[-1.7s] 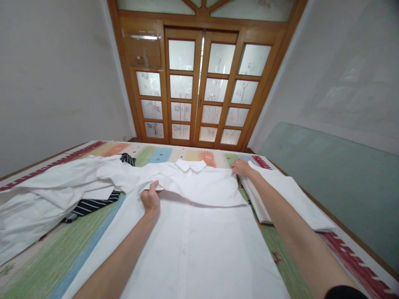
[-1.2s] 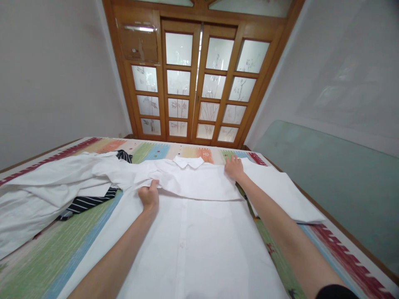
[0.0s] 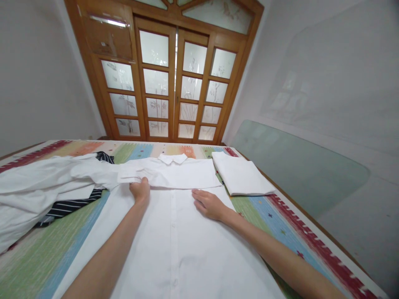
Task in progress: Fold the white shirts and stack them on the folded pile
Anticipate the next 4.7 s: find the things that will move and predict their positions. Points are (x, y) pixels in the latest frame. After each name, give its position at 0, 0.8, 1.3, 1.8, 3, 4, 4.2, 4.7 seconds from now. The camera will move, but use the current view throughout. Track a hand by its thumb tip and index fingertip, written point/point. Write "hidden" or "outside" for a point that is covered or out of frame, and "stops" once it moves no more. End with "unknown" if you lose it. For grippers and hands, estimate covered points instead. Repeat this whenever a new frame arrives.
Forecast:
left hand: (145, 180)/(144, 178) (145, 179)/(142, 175) (147, 178)/(141, 173) (144, 177)/(138, 172) (136, 179)/(124, 174) stops
right hand: (197, 203)/(190, 196) (202, 184)/(207, 183) (201, 181)/(205, 181) (203, 186)/(206, 189) (207, 200)/(213, 191) (218, 190)/(217, 187) (217, 191)/(216, 188) (215, 191)/(215, 190)

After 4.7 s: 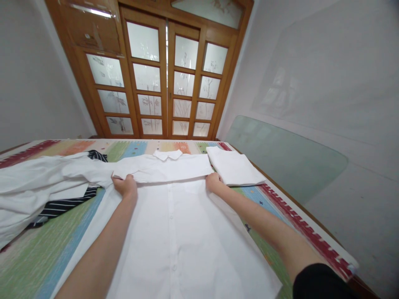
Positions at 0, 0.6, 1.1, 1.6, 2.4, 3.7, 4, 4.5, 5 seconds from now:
left hand: (131, 176)/(119, 171) (124, 176)/(110, 174) (120, 184)/(120, 178) (119, 184)/(122, 176) (140, 185)/(142, 179) stops
right hand: (210, 184)/(210, 183) (199, 170)/(200, 167) (193, 171)/(200, 165) (193, 171)/(205, 165) (196, 166)/(203, 161) (184, 162)/(182, 157) (181, 160)/(181, 155) (181, 160)/(180, 157) (179, 158)/(183, 154)

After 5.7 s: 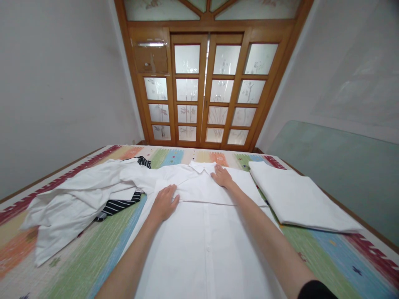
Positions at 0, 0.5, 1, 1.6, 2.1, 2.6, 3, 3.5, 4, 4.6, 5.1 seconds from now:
right hand: (212, 173)/(215, 166) (181, 176)/(183, 172) (179, 175)/(184, 170) (179, 176)/(184, 171) (177, 174)/(186, 167) (177, 174)/(185, 168) (183, 186)/(185, 177) (222, 187)/(226, 179) (234, 191)/(241, 183) (247, 221)/(258, 212) (246, 212)/(259, 206)

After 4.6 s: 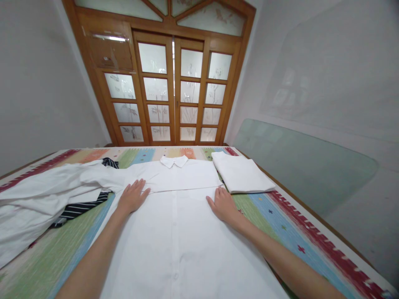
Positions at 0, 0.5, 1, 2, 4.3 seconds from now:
left hand: (148, 190)/(144, 182) (148, 190)/(145, 182) (148, 190)/(144, 182) (148, 190)/(145, 182) (26, 135)/outside
right hand: (208, 198)/(216, 190) (207, 191)/(217, 186) stops

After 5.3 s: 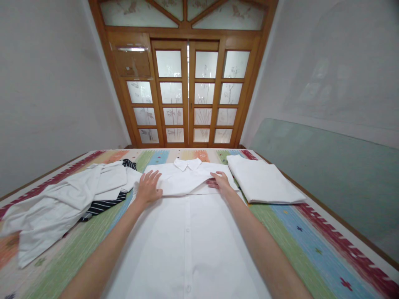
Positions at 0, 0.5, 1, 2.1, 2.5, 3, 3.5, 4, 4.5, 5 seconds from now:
left hand: (158, 189)/(161, 175) (146, 190)/(146, 182) (140, 191)/(141, 188) (150, 178)/(154, 175) (156, 174)/(157, 175) (147, 167)/(148, 168) (147, 171)/(149, 167) (157, 179)/(153, 176) (160, 183)/(158, 177) (160, 180)/(159, 176)
right hand: (210, 174)/(214, 172) (224, 176)/(222, 170) (212, 168)/(211, 163) (218, 184)/(222, 174) (222, 185)/(221, 181) (227, 177)/(222, 174) (229, 181)/(223, 176) (229, 180)/(226, 178) (231, 184)/(228, 185) (232, 180)/(228, 176)

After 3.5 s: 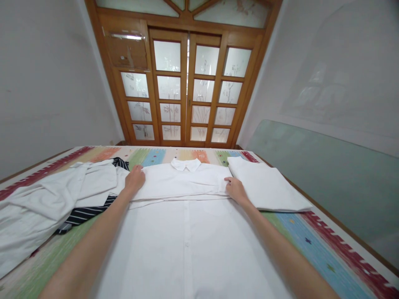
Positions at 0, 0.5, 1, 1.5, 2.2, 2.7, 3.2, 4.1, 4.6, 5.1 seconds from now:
white collared button-up shirt: (186, 219) (186, 221) (187, 222) (186, 222) (187, 223) (187, 224) stops
left hand: (141, 172)/(143, 168) (152, 182)/(147, 178) (156, 187)/(153, 180) (156, 183)/(155, 178) (176, 187)/(170, 179) (158, 191)/(156, 183) (128, 202)/(129, 198) (131, 195)/(132, 192) (134, 193)/(137, 188) (130, 198)/(138, 188)
right hand: (230, 185)/(224, 180) (231, 184)/(227, 182) (234, 189)/(230, 189) (234, 184)/(229, 179) (199, 189)/(201, 181) (209, 187)/(212, 179) unknown

